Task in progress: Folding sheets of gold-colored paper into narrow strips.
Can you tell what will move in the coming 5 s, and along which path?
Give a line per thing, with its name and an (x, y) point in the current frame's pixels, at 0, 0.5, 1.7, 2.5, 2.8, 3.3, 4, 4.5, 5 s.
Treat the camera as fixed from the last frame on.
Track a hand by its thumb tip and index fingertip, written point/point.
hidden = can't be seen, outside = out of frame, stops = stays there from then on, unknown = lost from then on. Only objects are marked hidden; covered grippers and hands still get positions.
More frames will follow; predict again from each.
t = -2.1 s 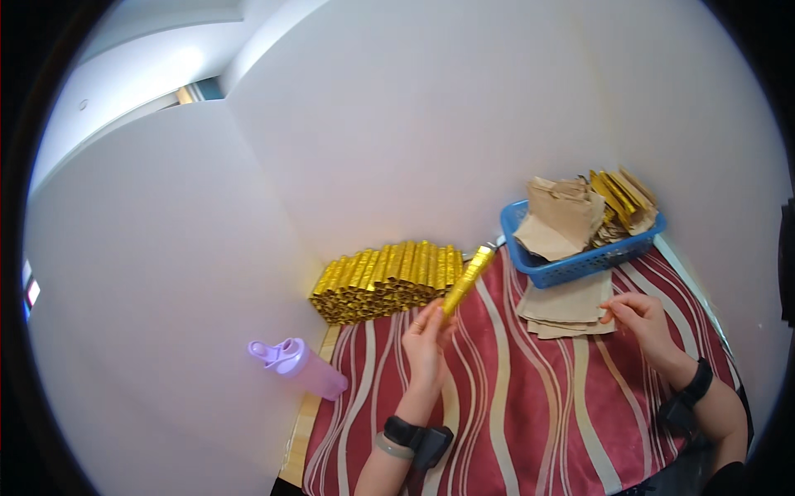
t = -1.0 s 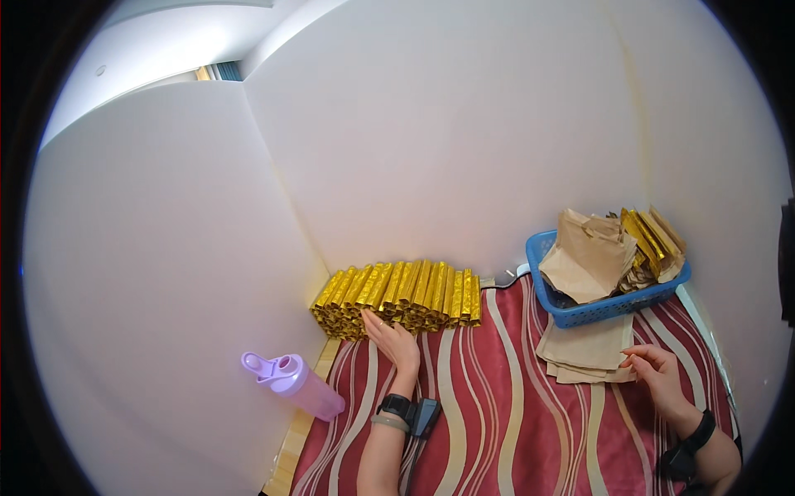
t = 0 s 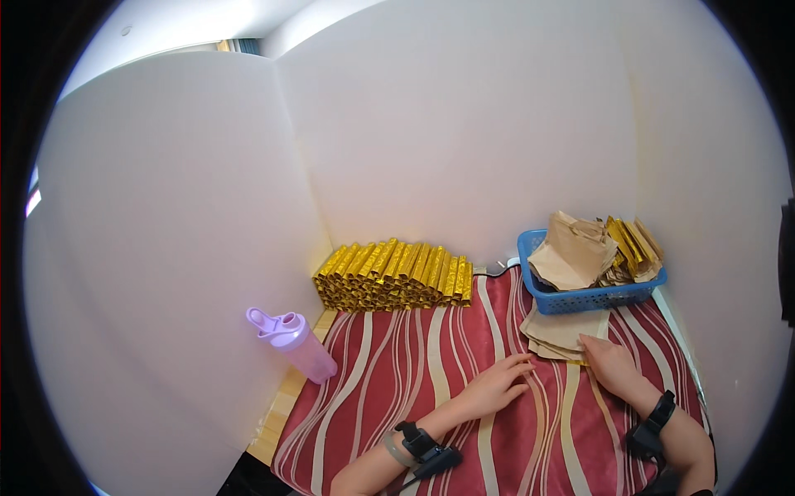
gold foil paper sheet with tan back: (565, 330) (566, 335) (566, 327) (552, 363) (544, 397) (552, 397) (552, 392) (556, 397) (558, 396)
left hand: (523, 387)/(532, 369) (553, 390)/(557, 352) (544, 385)/(546, 354) (539, 381)/(548, 368) (495, 428)/(507, 428) (524, 437)/(525, 424) (514, 427)/(523, 410) (495, 438)/(532, 430) (504, 436)/(533, 428)
right hand: (586, 355)/(583, 337) (587, 351)/(585, 343) (593, 329)/(592, 330) (562, 391)/(560, 375) (580, 414)/(579, 412) (582, 421)/(584, 413) (578, 410)/(582, 392) (572, 455)/(566, 414) (577, 452)/(576, 414)

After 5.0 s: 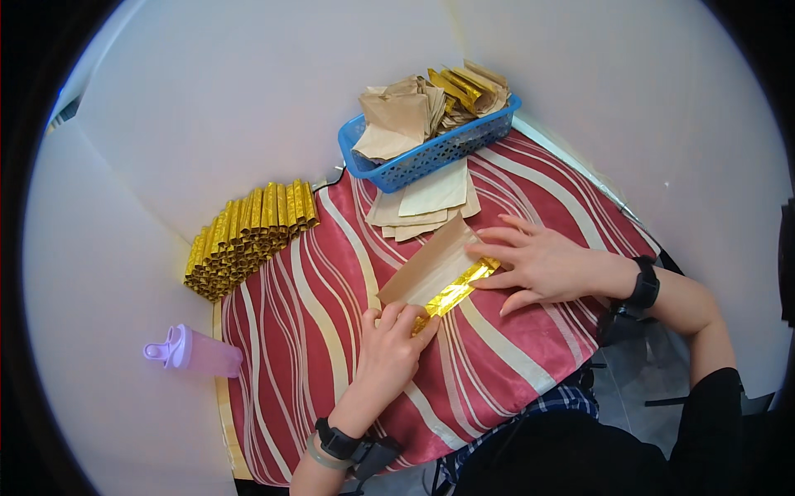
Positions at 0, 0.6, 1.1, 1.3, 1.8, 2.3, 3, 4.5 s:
gold foil paper sheet with tan back: (437, 273) (439, 272) (438, 277) (435, 272) (457, 306) (467, 296) (461, 283) (453, 288)
left hand: (412, 340)/(438, 318) (413, 337)/(445, 312) (397, 356)/(430, 328) (390, 346)/(416, 322) (447, 292)/(454, 264) (423, 307)/(433, 287) (458, 335)/(441, 317) (445, 322)/(434, 279)
right hand: (502, 324)/(478, 283) (508, 304)/(493, 271) (510, 293)/(495, 265) (506, 319)/(499, 280) (484, 317)/(468, 305) (488, 285)/(471, 248) (499, 298)/(491, 272) (461, 302)/(447, 250)

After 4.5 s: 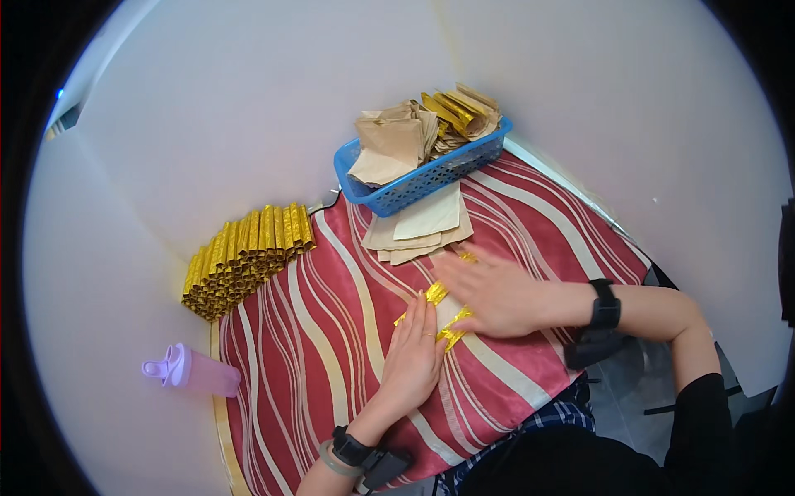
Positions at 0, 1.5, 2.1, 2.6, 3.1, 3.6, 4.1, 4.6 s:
gold foil paper sheet with tan back: (447, 309) (454, 309) (431, 290) (439, 296) (444, 291) (490, 336) (458, 325) (461, 327)
left hand: (441, 342)/(429, 300) (421, 346)/(423, 306) (459, 354)/(468, 333) (446, 350)/(442, 343) (436, 353)/(443, 342) (441, 347)/(443, 311) (421, 303)/(429, 279) (417, 319)/(417, 302)
right hand: (455, 322)/(441, 271) (487, 310)/(467, 267) (489, 330)/(495, 298) (495, 323)/(492, 311) (500, 325)/(492, 318) (476, 324)/(467, 322) (456, 282)/(441, 274) (467, 305)/(446, 285)

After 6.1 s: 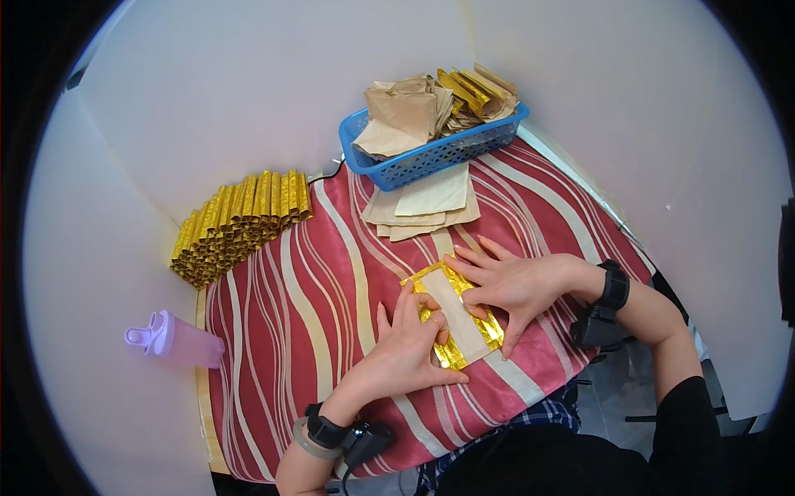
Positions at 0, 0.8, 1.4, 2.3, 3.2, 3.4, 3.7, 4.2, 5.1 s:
gold foil paper sheet with tan back: (455, 314) (448, 303) (447, 283) (434, 273) stops
left hand: (461, 379)/(436, 341) (432, 353)/(421, 339) (447, 343)/(445, 332) (414, 321)/(407, 317) (411, 314)/(405, 312) (415, 313)/(407, 311) (417, 313)/(406, 310) (410, 316)/(396, 315) (406, 337)/(435, 308)
right hand: (505, 359)/(475, 309) (488, 342)/(474, 276) (489, 281)/(492, 261) (487, 279)/(487, 270) (476, 279)/(484, 267) (474, 277)/(481, 266) (478, 275)/(485, 259) (485, 272)/(486, 262) (497, 289)/(475, 277)

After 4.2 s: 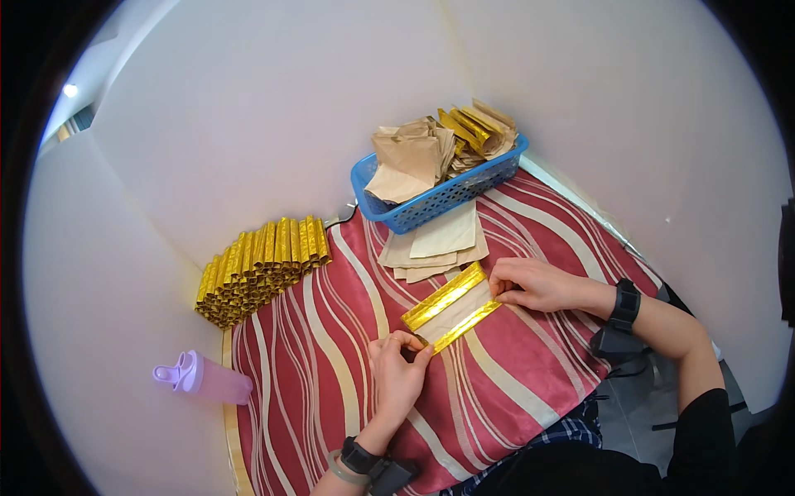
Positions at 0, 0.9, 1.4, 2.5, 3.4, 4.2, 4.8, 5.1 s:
gold foil paper sheet with tan back: (451, 309) (453, 305) (451, 303) (452, 306) (465, 322) (465, 323) (464, 318) (461, 319)
left hand: (430, 349)/(417, 349) (427, 370)/(453, 341) (435, 368)/(448, 340) (413, 380)/(431, 352) (441, 375)/(439, 367) (440, 370)/(436, 364) (421, 336)/(416, 333) (419, 338)/(414, 335)
right hand: (499, 303)/(499, 294) (511, 319)/(490, 309) (512, 316)/(490, 306) (523, 313)/(501, 305) (524, 319)/(518, 308) (517, 314)/(512, 305) (492, 291)/(493, 286) (487, 292)/(486, 282)

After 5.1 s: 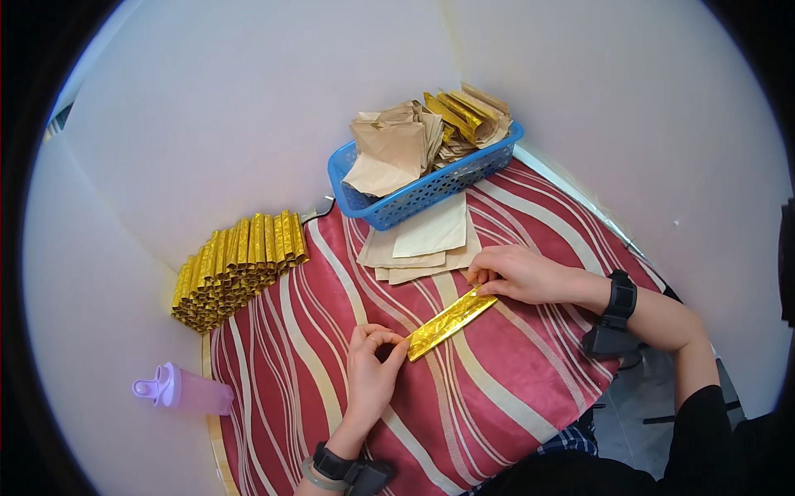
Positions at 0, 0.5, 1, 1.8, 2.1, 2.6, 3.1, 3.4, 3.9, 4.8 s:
left hand: (405, 345)/(399, 341) (402, 344)/(397, 339) (398, 345)/(396, 338) (391, 345)/(386, 342) (390, 354)/(389, 352) (404, 372)/(409, 368) (411, 359)/(435, 332) (408, 360)/(437, 332) (408, 362)/(443, 348) (418, 353)/(448, 333)
right hand: (478, 294)/(477, 284) (481, 291)/(475, 285) (489, 300)/(481, 294) (487, 318)/(476, 301) (487, 311)/(483, 301) (495, 313)/(480, 308) (494, 316)/(476, 310) (497, 318)/(475, 315) (495, 318)/(475, 313) (497, 310)/(477, 306)

